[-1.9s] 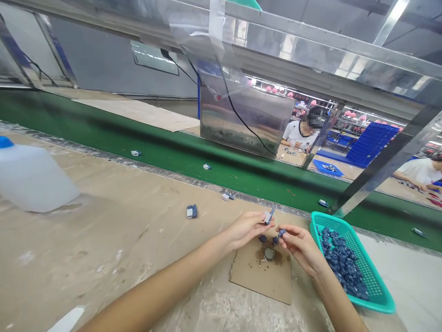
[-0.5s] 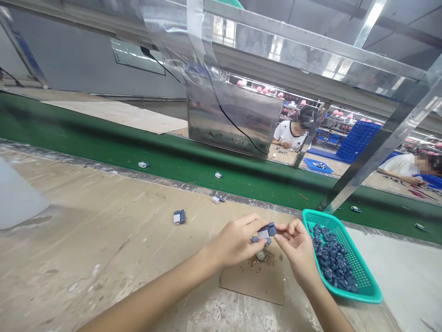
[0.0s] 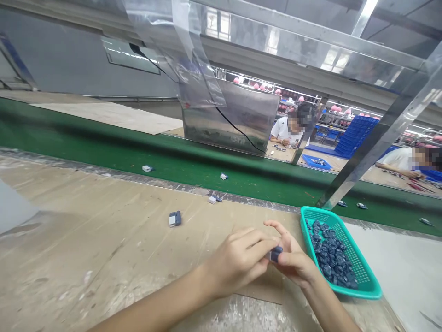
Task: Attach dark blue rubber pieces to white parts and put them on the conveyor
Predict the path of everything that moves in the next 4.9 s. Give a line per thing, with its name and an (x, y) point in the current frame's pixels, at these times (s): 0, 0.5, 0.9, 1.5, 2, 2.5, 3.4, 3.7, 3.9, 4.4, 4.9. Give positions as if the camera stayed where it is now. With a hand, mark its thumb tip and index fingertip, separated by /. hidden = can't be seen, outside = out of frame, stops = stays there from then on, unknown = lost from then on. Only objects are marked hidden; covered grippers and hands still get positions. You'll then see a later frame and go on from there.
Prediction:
white and blue part: (272, 254) (251, 193) (303, 196) stops
white and blue part: (224, 176) (224, 176) (222, 188) (218, 215) (220, 228) (238, 250) (297, 252) (255, 193) (263, 191) stops
white and blue part: (147, 169) (147, 169) (147, 169) (147, 169) (147, 169) (147, 169) (147, 169) (147, 169) (147, 169) (205, 191) (245, 207)
dark blue rubber piece: hidden hidden hidden (283, 226) (257, 255) (261, 238) (289, 252) hidden hidden hidden hidden
left hand: (262, 253)/(279, 250) (251, 196)/(254, 189) (242, 183)/(239, 179) (232, 209)/(235, 200) (243, 227)/(246, 215) (252, 246)/(259, 231) (274, 247)/(292, 240) (252, 195)/(250, 188) (240, 189)/(239, 180) unknown
right hand: (278, 262)/(267, 228) (313, 230)/(304, 226) (314, 237)/(307, 236) (283, 228)/(280, 222) (263, 251)/(253, 255) (265, 238)/(270, 227) (287, 255)/(280, 230) (322, 242)/(318, 228) (330, 246)/(324, 235) (328, 238)/(322, 240) (321, 226)/(318, 222)

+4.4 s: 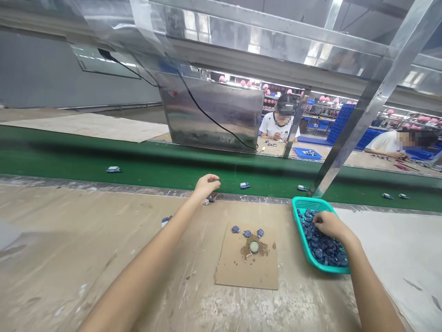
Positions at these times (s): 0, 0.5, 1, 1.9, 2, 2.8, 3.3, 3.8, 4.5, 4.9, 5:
white and blue part: (179, 193) (229, 204) (224, 214) (227, 233) (229, 236) (224, 238) (257, 206) (231, 184) stops
white and blue part: (209, 200) (209, 200) (209, 200) (209, 200) (209, 200) (209, 200) (209, 200) (211, 199) (214, 196) (230, 208) (234, 213)
dark blue rubber piece: hidden (308, 214) (260, 231) (257, 229) (258, 229) (254, 234) (257, 209) hidden hidden hidden hidden
dark blue rubber piece: hidden hidden hidden hidden hidden hidden hidden hidden (288, 206) (255, 236) (251, 243)
right hand: (318, 225)/(313, 227) (310, 214)/(307, 211) (260, 233)/(256, 227) (259, 229)/(267, 216) (259, 227)/(268, 215) (252, 238)/(261, 220) (268, 221)/(268, 206) (313, 225)/(298, 213) (288, 210)/(286, 206) (257, 239)/(258, 235) (255, 242)/(252, 242)

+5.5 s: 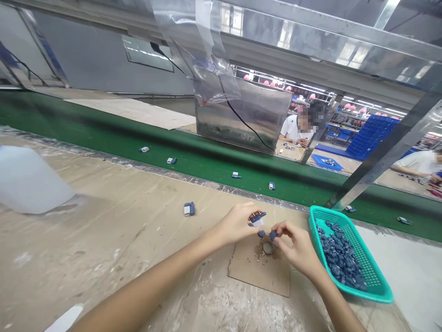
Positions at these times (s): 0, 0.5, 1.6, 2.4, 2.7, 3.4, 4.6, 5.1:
white and blue part: (257, 219) (265, 231) (288, 242) (251, 183) stops
white and blue part: (236, 175) (236, 175) (236, 175) (259, 188) (265, 191) (266, 207) (303, 225) (262, 180)
dark blue rubber piece: (273, 235) (275, 230) (290, 241) hidden hidden hidden hidden hidden
dark blue rubber piece: hidden hidden hidden hidden hidden (270, 245) (285, 239) hidden
left hand: (261, 229)/(264, 216) (267, 239)/(272, 228) (280, 236)/(294, 230) (280, 185)/(278, 184) (264, 189)/(269, 190) (265, 216)/(268, 205) (272, 240)/(282, 240) (253, 185)/(251, 183)
right hand: (277, 240)/(279, 239) (277, 233)/(289, 232) (291, 237)/(285, 214) (329, 228)/(320, 226) (322, 217)/(317, 216) (280, 247)/(270, 245) (290, 246)/(284, 229) (327, 230)/(321, 226)

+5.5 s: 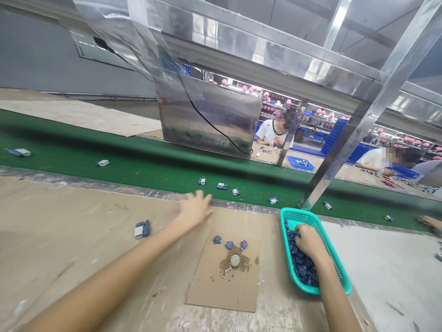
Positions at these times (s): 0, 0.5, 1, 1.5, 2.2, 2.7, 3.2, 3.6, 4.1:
white and blue part: (236, 192) (236, 192) (236, 192) (254, 197) (226, 229) (230, 239) (228, 251) (251, 205) (242, 196)
wide blue and white part: (142, 230) (177, 75) hidden hidden hidden hidden hidden hidden hidden
dark blue rubber piece: hidden hidden hidden (256, 236) (249, 236) (248, 236) (248, 254) (255, 207) hidden
left hand: (209, 209)/(208, 198) (181, 87)/(176, 71) (265, 157)/(265, 151) (255, 201)/(258, 195) (238, 243)/(242, 224) (243, 250)/(247, 236) (238, 253)/(251, 243) (247, 206)/(251, 198) (275, 196)/(276, 190)
right hand: (301, 235)/(296, 233) (300, 235)/(293, 236) (297, 228)/(290, 227) (261, 236)/(252, 235) (251, 239)/(255, 235) (250, 238)/(262, 229) (251, 250)/(244, 235) (278, 222)/(277, 206) (305, 235)/(302, 235)

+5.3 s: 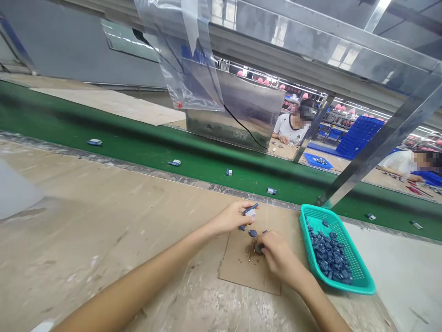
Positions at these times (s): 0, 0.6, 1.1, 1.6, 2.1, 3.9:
white and blue part: (250, 211) (265, 228) (270, 234) (281, 251) (234, 175) (234, 175)
white and blue part: (229, 172) (229, 172) (229, 172) (229, 172) (229, 172) (257, 198)
dark blue rubber piece: (260, 247) (275, 228) (280, 233) (290, 250) hidden hidden
left hand: (257, 220)/(260, 208) (266, 234)/(272, 226) (273, 239)/(281, 226) (277, 250)/(296, 244) (252, 181)/(253, 169) (251, 201)/(254, 197)
right hand: (267, 248)/(257, 251) (280, 230)/(291, 224) (285, 235)/(292, 222) (293, 255)/(278, 223) (326, 227)/(319, 219) (276, 232)/(277, 227)

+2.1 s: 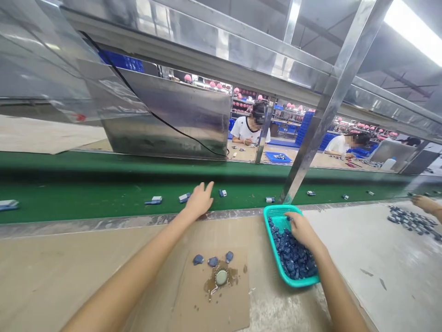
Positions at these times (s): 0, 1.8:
white and blue part: (223, 193) (198, 227)
left hand: (209, 198)/(209, 183) (190, 235)/(199, 225)
right hand: (290, 224)/(283, 217) (229, 260)/(230, 253)

